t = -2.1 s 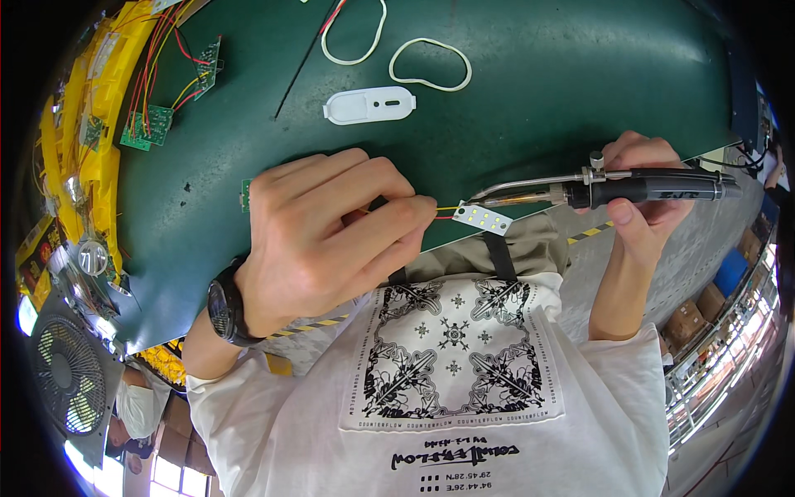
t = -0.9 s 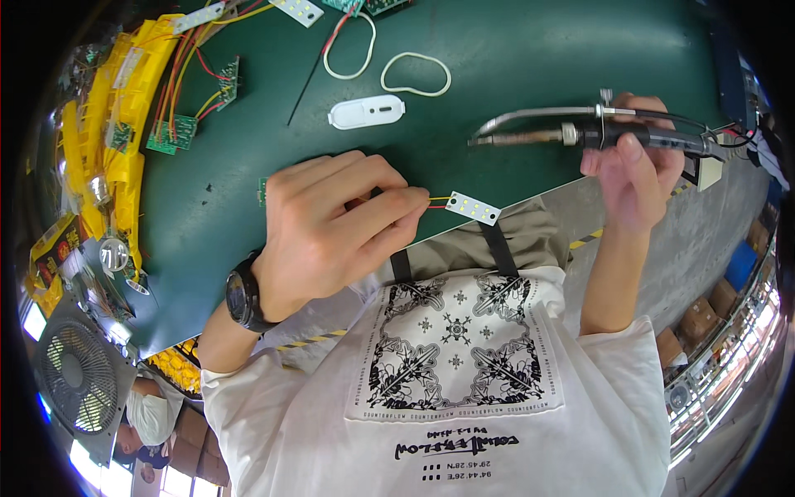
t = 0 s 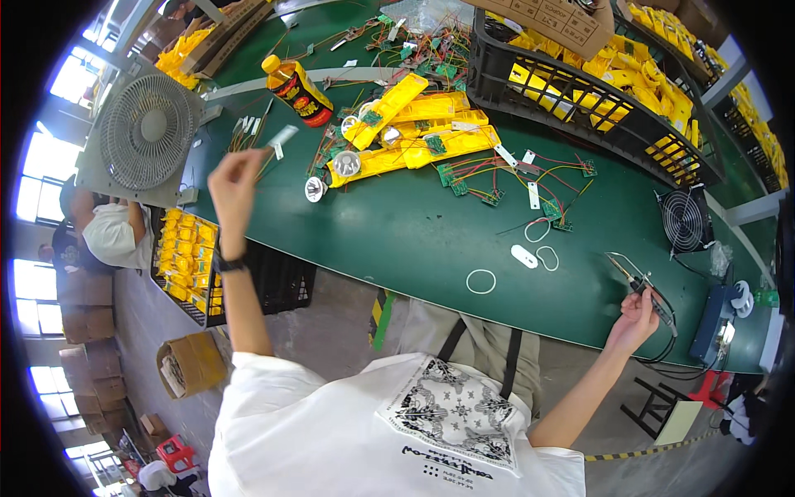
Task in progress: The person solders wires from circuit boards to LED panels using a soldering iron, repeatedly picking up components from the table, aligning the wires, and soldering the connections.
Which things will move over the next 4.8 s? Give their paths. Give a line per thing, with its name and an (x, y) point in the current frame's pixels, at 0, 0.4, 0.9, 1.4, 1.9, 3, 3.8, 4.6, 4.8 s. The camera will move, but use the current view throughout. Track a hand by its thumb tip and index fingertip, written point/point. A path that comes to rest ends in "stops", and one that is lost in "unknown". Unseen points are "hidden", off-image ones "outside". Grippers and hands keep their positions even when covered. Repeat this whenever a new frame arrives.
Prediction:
white LED panel wired to a circuit board: (283, 135) (238, 129) (269, 123) (269, 123) (269, 123) hidden hidden hidden hidden
white LED panel wired to a circuit board: hidden hidden hidden hidden hidden (476, 39) (586, 323) (554, 254) (556, 257)
left hand: (256, 156)/(257, 154) (246, 130)/(232, 123) (481, 475)/(482, 459) (348, 453)/(328, 463) (497, 209)/(490, 193) (503, 4)/(510, 21) (521, 301)/(536, 299) (482, 301)/(502, 299) (495, 270)/(500, 261)

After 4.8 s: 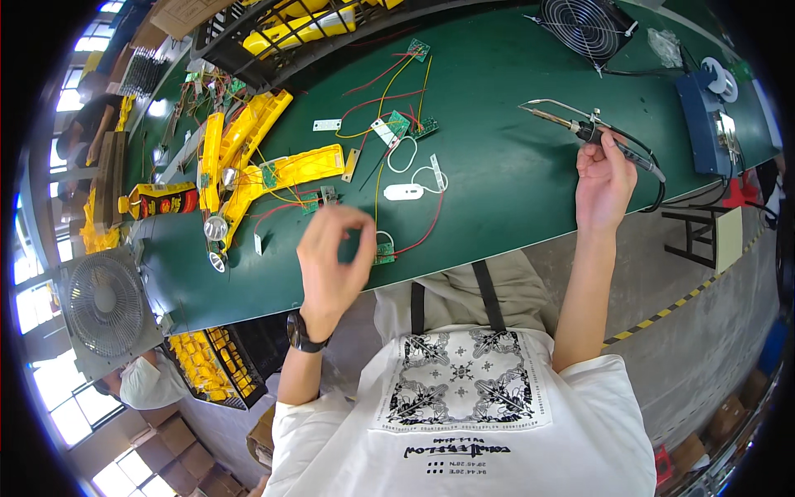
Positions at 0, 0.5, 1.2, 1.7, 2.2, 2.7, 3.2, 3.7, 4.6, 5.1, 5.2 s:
soldering iron: (590, 133) (594, 135) (596, 133) (595, 135) (597, 138) (591, 136) (589, 137) (584, 151) (521, 207) (511, 205) (507, 204)
white LED panel wired to a circuit board: (436, 170) (436, 170) (435, 173) (418, 183) (425, 184) (424, 200) (423, 207) (431, 209) (425, 214) stops
left hand: (381, 231)/(376, 220) (385, 208)/(374, 204) (370, 184)/(369, 173) (361, 179)/(354, 180) (399, 195)/(395, 191) (385, 200)/(381, 194) (390, 211)/(387, 206) (403, 230)/(405, 218) stops
right hand: (612, 137)/(599, 125) (615, 138)/(605, 126) (618, 141)/(606, 127) (615, 140)/(603, 128) (619, 140)/(605, 129) (613, 137)/(601, 127) (611, 137)/(599, 126) (607, 154)/(598, 139) (528, 210)/(533, 178) (514, 209)/(527, 181) (507, 206)/(525, 182)

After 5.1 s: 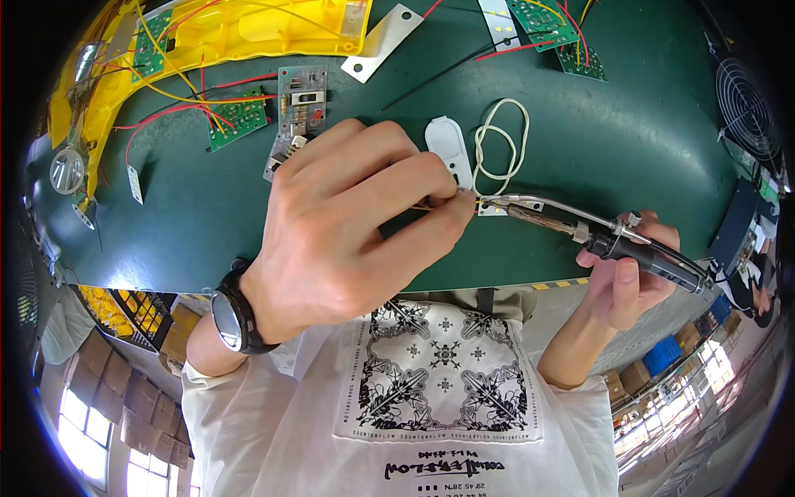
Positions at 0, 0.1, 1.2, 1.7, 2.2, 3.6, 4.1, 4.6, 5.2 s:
soldering iron: (609, 242) (609, 242) (611, 242) (613, 245) (630, 240) (652, 200) (662, 201) (660, 209) (669, 214)
white LED panel wired to a circuit board: (502, 206) (502, 206) (509, 203) (510, 202) (508, 201) hidden (41, 177) stops
white rubber band: (350, 169) (350, 169) (350, 169) (350, 169) (350, 169) (350, 169) (350, 169) (339, 211) outside
right hand: (621, 266)/(636, 220) (624, 265)/(636, 223) (629, 265)/(640, 222) (636, 272)/(645, 221) (649, 264)/(656, 223) (670, 222)/(669, 197) (677, 221)/(677, 203) (680, 231)/(680, 213) (681, 233)/(684, 217)

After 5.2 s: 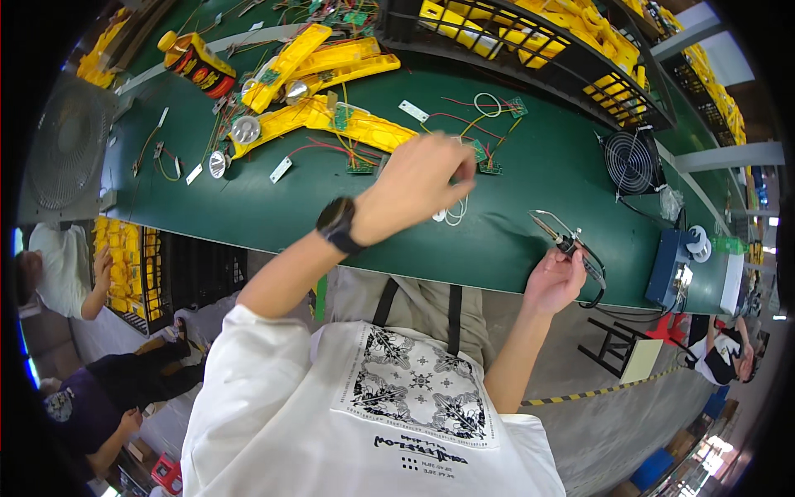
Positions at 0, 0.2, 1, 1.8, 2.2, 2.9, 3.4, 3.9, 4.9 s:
soldering iron: (568, 245) (563, 244) (562, 244) (608, 237) stops
white LED panel wired to a circuit board: (417, 157) (417, 157) (417, 157) (524, 74) (607, 97) (477, 179) (483, 182) (485, 177) (490, 161)
white rubber band: (456, 209) (456, 209) (468, 71) (475, 105) stops
white rubber band: (460, 204) (460, 204) (467, 71) (475, 105) stops
left hand: (469, 177)/(465, 165) (456, 200)/(453, 183) (460, 71)/(467, 61) (527, 86)/(523, 81) (606, 112)/(603, 102) (477, 286)/(491, 276) (518, 258)/(514, 245) (499, 238)/(502, 229) (485, 183)/(478, 184)
right hand: (580, 254)/(579, 243) (578, 253)/(576, 242) (578, 251)/(575, 240) (620, 247)/(618, 237) (624, 253)/(621, 245) stops

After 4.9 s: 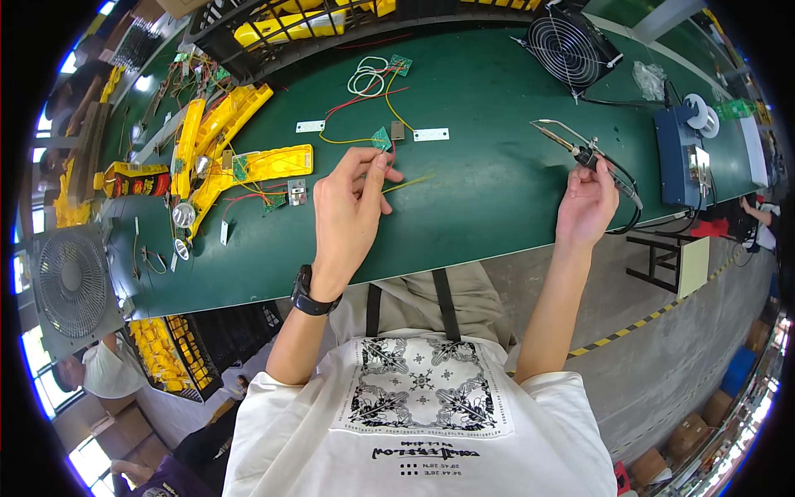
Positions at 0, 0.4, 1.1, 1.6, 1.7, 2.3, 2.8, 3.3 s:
soldering iron: (586, 157) (586, 157) (585, 158) (586, 157) (585, 157) (578, 167) (540, 222) (523, 228)
white LED panel wired to a circuit board: (397, 130) (410, 143) (454, 206) (459, 209) (457, 212) (455, 224) (461, 243) (465, 246)
left hand: (386, 161)/(388, 162) (402, 186)/(397, 174) (414, 217)/(420, 205) (403, 255)/(410, 236) (398, 256)/(404, 240) (412, 233)/(415, 221) (420, 237)/(419, 223) (418, 244)/(422, 225)
right hand: (607, 166)/(599, 154) (608, 164)/(599, 152) (606, 164)/(595, 151) (607, 162)/(596, 151) (608, 162)/(596, 151) (598, 171)/(590, 157) (554, 221)/(553, 204) (534, 230)/(539, 209)

